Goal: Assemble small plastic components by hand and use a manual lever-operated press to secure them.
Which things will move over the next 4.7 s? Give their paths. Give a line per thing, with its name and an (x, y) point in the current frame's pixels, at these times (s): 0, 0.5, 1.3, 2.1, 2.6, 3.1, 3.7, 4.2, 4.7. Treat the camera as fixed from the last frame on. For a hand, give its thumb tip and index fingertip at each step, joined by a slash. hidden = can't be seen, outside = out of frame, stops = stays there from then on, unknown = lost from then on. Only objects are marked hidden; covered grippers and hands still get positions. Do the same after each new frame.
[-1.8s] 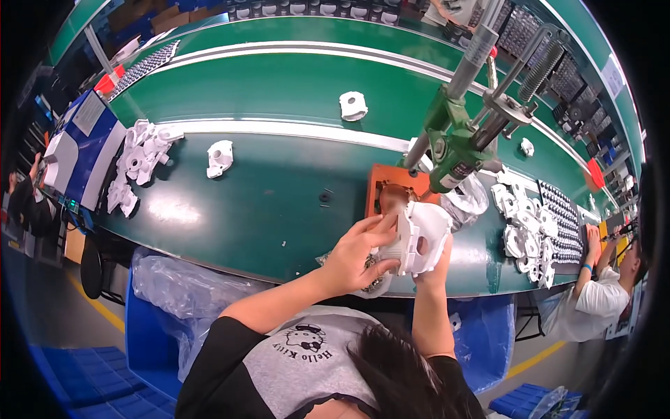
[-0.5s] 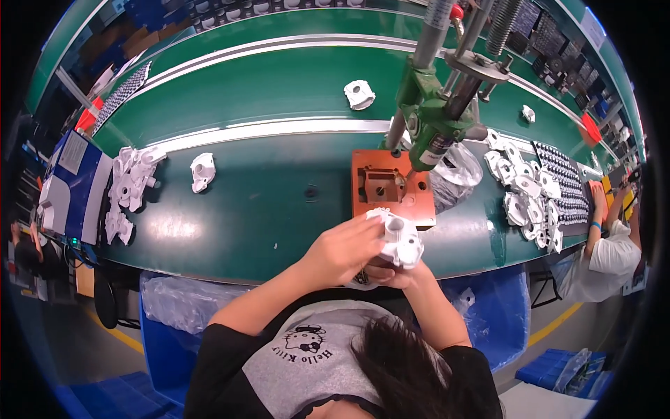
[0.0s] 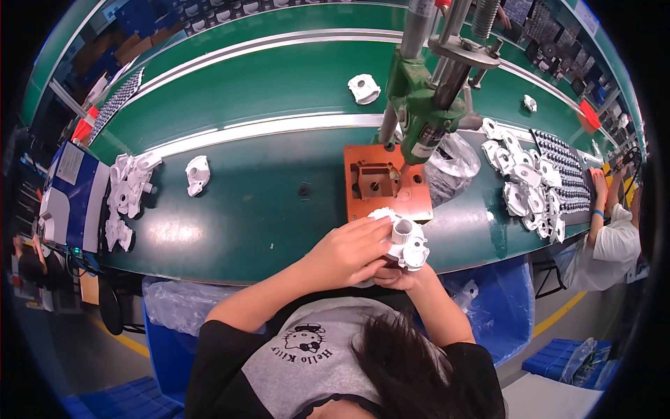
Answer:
white plastic housing: (403, 240) (379, 185) (386, 181) (372, 181) (367, 183) stops
left hand: (380, 262)/(391, 243) (356, 202)/(363, 189) (378, 198)/(380, 189) (387, 225)/(381, 192) (390, 221)/(380, 192) (383, 202)/(379, 191) stops
right hand: (389, 223)/(379, 244) (425, 202)/(427, 205) (443, 156)/(441, 149) (410, 179)/(408, 167) (398, 193)/(398, 177) (359, 268)/(356, 260) (358, 266)/(355, 261) (414, 173)/(416, 168) (408, 173)/(410, 171)

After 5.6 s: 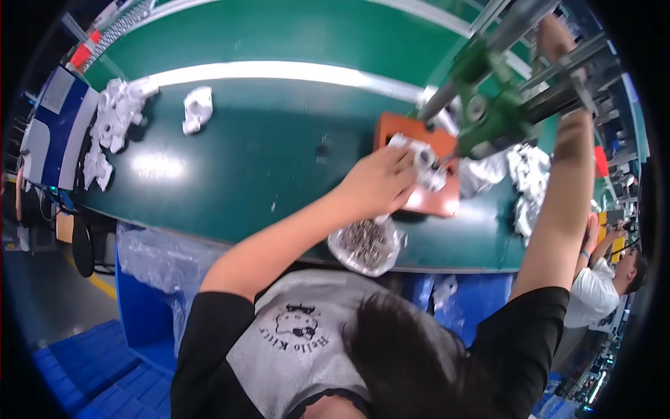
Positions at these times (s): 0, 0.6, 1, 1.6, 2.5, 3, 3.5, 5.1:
white plastic housing: (422, 162) (500, 200) (565, 273) (409, 70) (454, 67) stops
white plastic housing: (197, 109) (197, 109) (197, 109) (197, 109) (294, 38) (374, 248) (395, 253) (474, 232)
white plastic cover plate: hidden hidden hidden hidden (574, 239) (408, 214) (408, 229) hidden
press lever with red knob: hidden (550, 270) (631, 177) (586, 91) stops
left hand: (408, 187)/(406, 176) (442, 219)/(451, 203) (443, 196)/(461, 168) (382, 97)/(370, 62) (317, 45)/(317, 44) (395, 166)/(404, 187) (392, 189)/(399, 203) (422, 226)/(425, 216)
right hand: (547, 60)/(543, 45) (484, 378)/(489, 368) unknown

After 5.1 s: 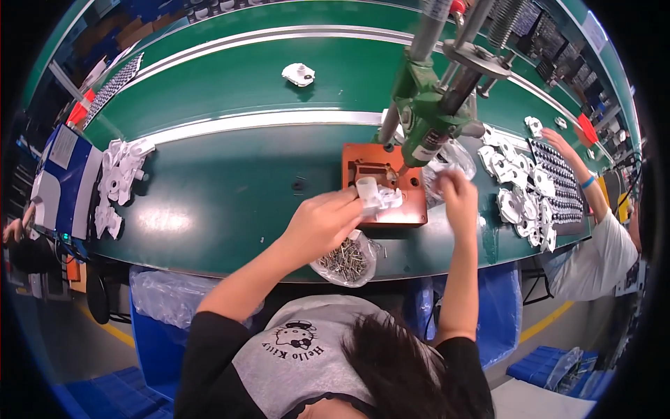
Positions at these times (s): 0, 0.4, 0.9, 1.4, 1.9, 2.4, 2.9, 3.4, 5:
white plastic housing: (377, 197) (395, 182) (385, 181) (375, 179) (366, 176) (355, 181) (355, 181) (351, 183) (338, 181)
left hand: (357, 217)/(356, 208) (372, 198)/(376, 188) (385, 217)/(377, 192) (382, 223)/(374, 192) (386, 222)/(378, 190) (382, 200)/(374, 190) (378, 199)/(374, 189) stops
right hand: (433, 183)/(429, 176) (444, 155)/(448, 148) (444, 153)/(450, 150) (413, 177)/(411, 176) (408, 177)/(413, 155) (363, 246)/(366, 239) (366, 241)/(367, 234) (410, 179)/(409, 178) (505, 55)/(500, 45)

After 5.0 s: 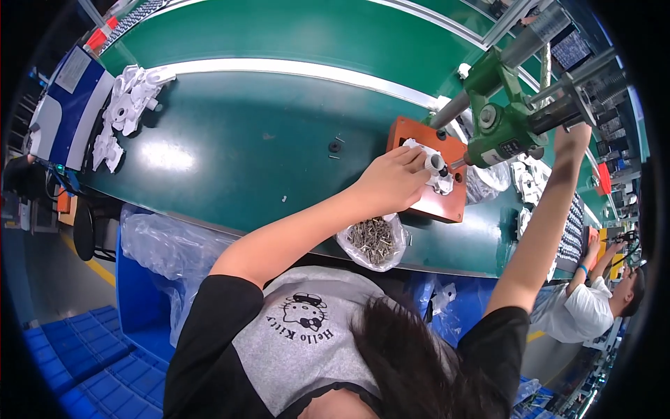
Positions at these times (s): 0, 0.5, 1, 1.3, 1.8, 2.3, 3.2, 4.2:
white plastic housing: (433, 168) (452, 173) (456, 177) (462, 182) (439, 163) (438, 94) stops
white plastic housing: hidden hidden hidden hidden hidden hidden (292, 123) (388, 181)
white plastic cover plate: hidden hidden hidden hidden hidden (522, 231) (515, 230) (402, 187)
press lever with red knob: (545, 71) (585, 164) (585, 207) (553, 122) (553, 63) stops
left hand: (423, 184)/(422, 174) (424, 186)/(425, 178) (424, 186)/(428, 170) (418, 189)/(425, 157) (418, 151)/(423, 137) (238, 70)/(223, 61) (271, 114)/(271, 83) (385, 217)/(384, 193)

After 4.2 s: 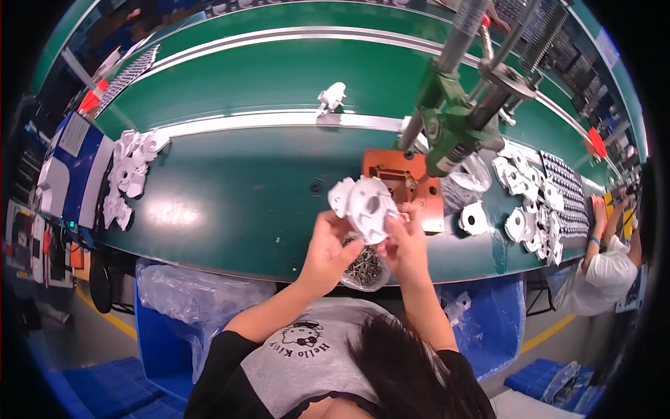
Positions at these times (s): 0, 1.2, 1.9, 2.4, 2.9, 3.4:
white plastic housing: (358, 206) (410, 189) (405, 188) stops
left hand: (358, 238)/(355, 218) (395, 205)/(399, 197) (401, 226)/(400, 201) (396, 212)/(398, 201) (394, 209)/(398, 202) (395, 207)/(404, 198)
right hand: (388, 218)/(397, 205) (457, 154)/(460, 150) (423, 188)/(426, 187) (428, 188)/(438, 173) (361, 266)/(359, 259) (421, 210)/(423, 206)

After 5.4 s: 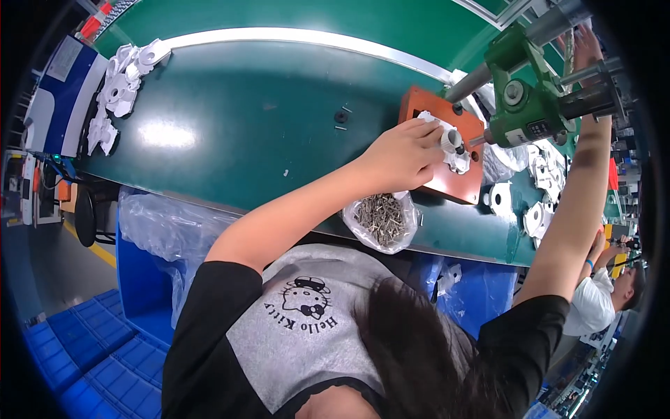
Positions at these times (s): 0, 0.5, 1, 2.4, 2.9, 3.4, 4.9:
white plastic housing: (448, 144) (448, 116) (468, 124) outside stops
white plastic housing: (154, 53) (154, 53) (154, 53) (85, 78) (488, 149) (473, 150) (458, 122)
white plastic cover plate: (499, 199) (499, 199) (499, 199) (522, 177) (502, 162) (502, 161) hidden
press lever with red knob: (569, 52) (572, 67) (575, 106) (570, 23) stops
left hand: (431, 163)/(437, 157) (410, 142)/(420, 134) (413, 126)/(413, 105) (88, 77)/(92, 82) (446, 113)/(434, 120) (451, 123)/(434, 120) (425, 140)/(429, 125)

